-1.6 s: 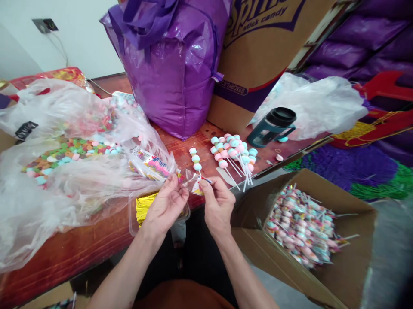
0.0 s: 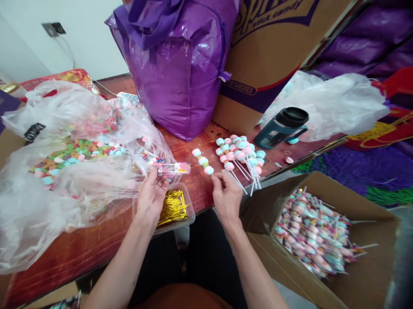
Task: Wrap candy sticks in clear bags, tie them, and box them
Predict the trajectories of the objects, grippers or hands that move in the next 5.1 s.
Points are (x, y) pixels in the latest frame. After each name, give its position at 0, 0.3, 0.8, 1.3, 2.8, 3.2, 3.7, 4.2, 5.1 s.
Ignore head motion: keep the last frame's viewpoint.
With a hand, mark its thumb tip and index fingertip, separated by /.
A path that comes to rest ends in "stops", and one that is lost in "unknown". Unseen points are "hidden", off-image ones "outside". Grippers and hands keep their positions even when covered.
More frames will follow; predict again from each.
pastel marshmallow candy stick: (204, 162) (210, 179) (201, 187) (188, 184) (136, 170) (134, 168) (137, 167) (172, 174) (190, 178)
clear printed candy bag: (167, 169) (166, 168) (171, 172) (179, 178) (136, 167) (135, 165) (137, 164) (174, 171) (192, 176)
gold twist tie: hidden hidden hidden hidden hidden hidden (163, 195) (162, 189) (182, 195)
left hand: (156, 164)/(156, 168) (156, 164)/(157, 168) (169, 167)/(165, 167) (184, 172)/(181, 172) (145, 184)/(141, 186) (140, 183)/(136, 190) (140, 183)/(135, 183) (168, 191)/(163, 191) (185, 192)/(180, 196)
right hand: (215, 176)/(211, 179) (227, 196)/(225, 199) (220, 201)/(217, 204) (209, 200)/(207, 198) (165, 204)/(163, 206) (170, 201)/(166, 202) (171, 200)/(164, 200) (169, 192)/(173, 200) (185, 198)/(191, 204)

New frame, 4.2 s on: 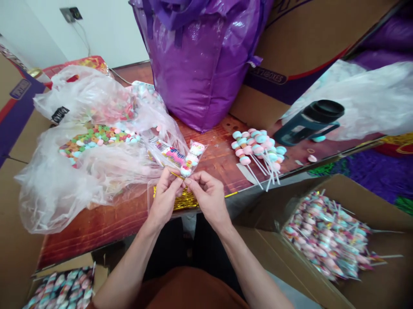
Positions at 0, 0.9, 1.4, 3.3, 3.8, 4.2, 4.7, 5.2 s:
pastel marshmallow candy stick: (191, 161) (209, 167) (204, 163) hidden hidden hidden hidden hidden
clear printed candy bag: (192, 159) (210, 165) (205, 161) hidden hidden hidden hidden hidden
gold twist tie: (179, 176) (199, 183) (203, 184) hidden hidden hidden hidden hidden
clear printed candy bag: hidden hidden hidden hidden (165, 147) (177, 156) (219, 180) (216, 183)
left hand: (185, 177)/(180, 177) (203, 179)/(197, 184) (205, 182)/(197, 185) (196, 177)/(198, 175) (166, 147)/(164, 148) (192, 164)/(195, 164) (207, 171)/(212, 180) (213, 170)/(207, 180)
right hand: (186, 178)/(189, 187) (202, 186)/(207, 192) (211, 183)/(204, 185) unknown

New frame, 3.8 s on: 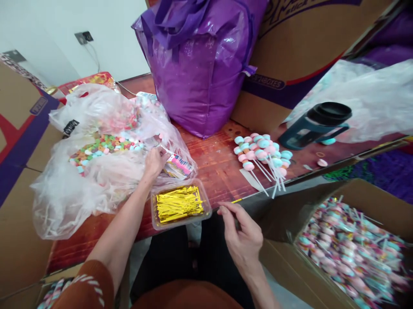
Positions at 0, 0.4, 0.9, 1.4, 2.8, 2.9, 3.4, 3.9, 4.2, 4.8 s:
pink and blue marshmallow candy stick: hidden hidden hidden hidden (237, 167) (232, 174) (221, 187) (222, 186) (215, 187) (209, 185)
clear printed candy bag: (168, 154) (178, 164) (220, 188) (217, 191) (184, 167) (183, 167) (180, 166) (183, 168) (187, 172) (184, 171)
left hand: (169, 154)/(167, 155) (193, 171)/(196, 171) (207, 179)/(213, 187) (212, 178)/(208, 187) (174, 163)/(176, 166) (174, 164)/(176, 167) (177, 162)/(174, 167) (178, 162)/(175, 168) (184, 164)/(180, 166) (180, 165)/(178, 168)
right hand: (225, 210)/(219, 208) (207, 192)/(203, 185) (217, 188)/(215, 193) (230, 188)/(224, 207) (274, 192)/(267, 194) (271, 199)/(264, 200) (264, 206)/(256, 210) (269, 208)/(262, 209) (259, 207)/(252, 207) (246, 208)/(241, 217)

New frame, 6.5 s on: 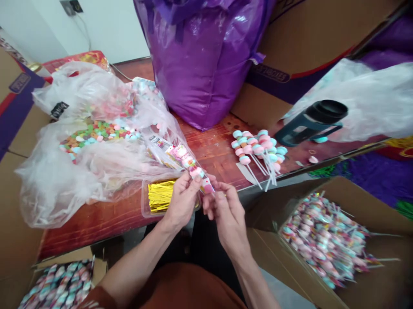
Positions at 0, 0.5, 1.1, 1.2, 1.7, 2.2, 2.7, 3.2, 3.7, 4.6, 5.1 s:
pink and blue marshmallow candy stick: (196, 173) (145, 155) (144, 156) (147, 153) (184, 162) (192, 159) (195, 161) (198, 162) (198, 160) (256, 183) hidden
clear printed candy bag: (195, 171) (145, 154) (144, 154) (147, 151) (185, 160) (192, 157) (195, 160) (199, 160) (198, 159) (256, 181) hidden
gold twist tie: hidden hidden (172, 182) (172, 181) (174, 178) (180, 176) (192, 184) (196, 186) (197, 179) (256, 207) hidden
left hand: (204, 175)/(207, 176) (155, 169)/(159, 169) (150, 171)/(148, 173) (151, 170)/(149, 172) (177, 178)/(173, 177) (186, 175)/(185, 178) (193, 180)/(187, 185) (196, 182)/(191, 184) (198, 177)/(197, 181) (272, 211)/(266, 221) (191, 165)/(195, 166)
right hand: (215, 190)/(209, 188) (179, 191)/(175, 196) (178, 189)/(173, 193) (180, 187)/(175, 191) (181, 182)/(183, 189) (189, 179)/(190, 186) (195, 184)/(195, 192) (200, 183)/(197, 190) (200, 185)/(192, 188) (272, 222)/(253, 215) (303, 223)/(297, 222)

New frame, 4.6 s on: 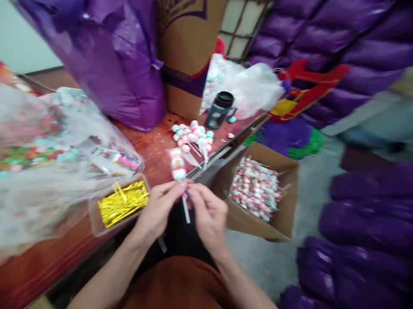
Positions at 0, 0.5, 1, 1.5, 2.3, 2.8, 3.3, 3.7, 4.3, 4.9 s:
green, blue and pink marshmallow candy stick: (180, 133) (180, 133) (180, 133) (180, 133) (180, 133) (180, 133) (161, 163) (159, 172) (154, 175) (148, 176)
clear printed candy bag: hidden hidden (117, 158) (134, 168) (141, 169) (130, 164) (116, 163) (117, 163) (119, 164) (122, 166)
left hand: (188, 183)/(192, 191) (134, 167)/(140, 167) (112, 159)/(114, 159) (141, 170)/(138, 175) (130, 161)/(129, 167) (117, 155)/(121, 159) (107, 158)/(110, 161) (105, 156)/(112, 162) (119, 157)/(122, 160) (119, 158)/(123, 162)
right hand: (193, 191)/(182, 191) (226, 183)/(226, 184) (173, 184)/(173, 183) (147, 170)/(148, 172) (160, 164)/(168, 178) (191, 150)/(189, 151) (182, 183)/(178, 184) (186, 187)/(180, 187) (181, 189)/(176, 191) (173, 188)/(170, 193)

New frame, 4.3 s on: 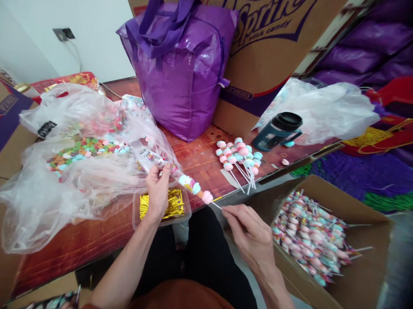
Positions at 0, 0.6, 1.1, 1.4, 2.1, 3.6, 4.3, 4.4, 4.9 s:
green, blue and pink marshmallow candy stick: (196, 188) (188, 187) (182, 179) (180, 180) (179, 177) (135, 173) (169, 172) (174, 174) (185, 175)
clear printed candy bag: (166, 169) (169, 171) (175, 171) (175, 173) (175, 173) (135, 170) (171, 169) (176, 171) (187, 172)
gold twist tie: hidden hidden hidden hidden hidden (158, 189) (165, 188) (166, 190) (174, 188)
left hand: (169, 163)/(169, 166) (169, 164)/(168, 167) (182, 170)/(182, 172) (175, 164)/(175, 164) (181, 169)/(181, 172) (135, 182)/(142, 184) (164, 183)/(164, 187) (168, 184)/(169, 188) (178, 191)/(177, 191)
right hand: (225, 212)/(220, 213) (216, 208)/(211, 212) (203, 203)/(198, 208) (199, 205)/(196, 212) (193, 198)/(192, 207) (163, 193)/(160, 197) (170, 197)/(168, 200) (171, 196)/(171, 202) (178, 190)/(181, 198)

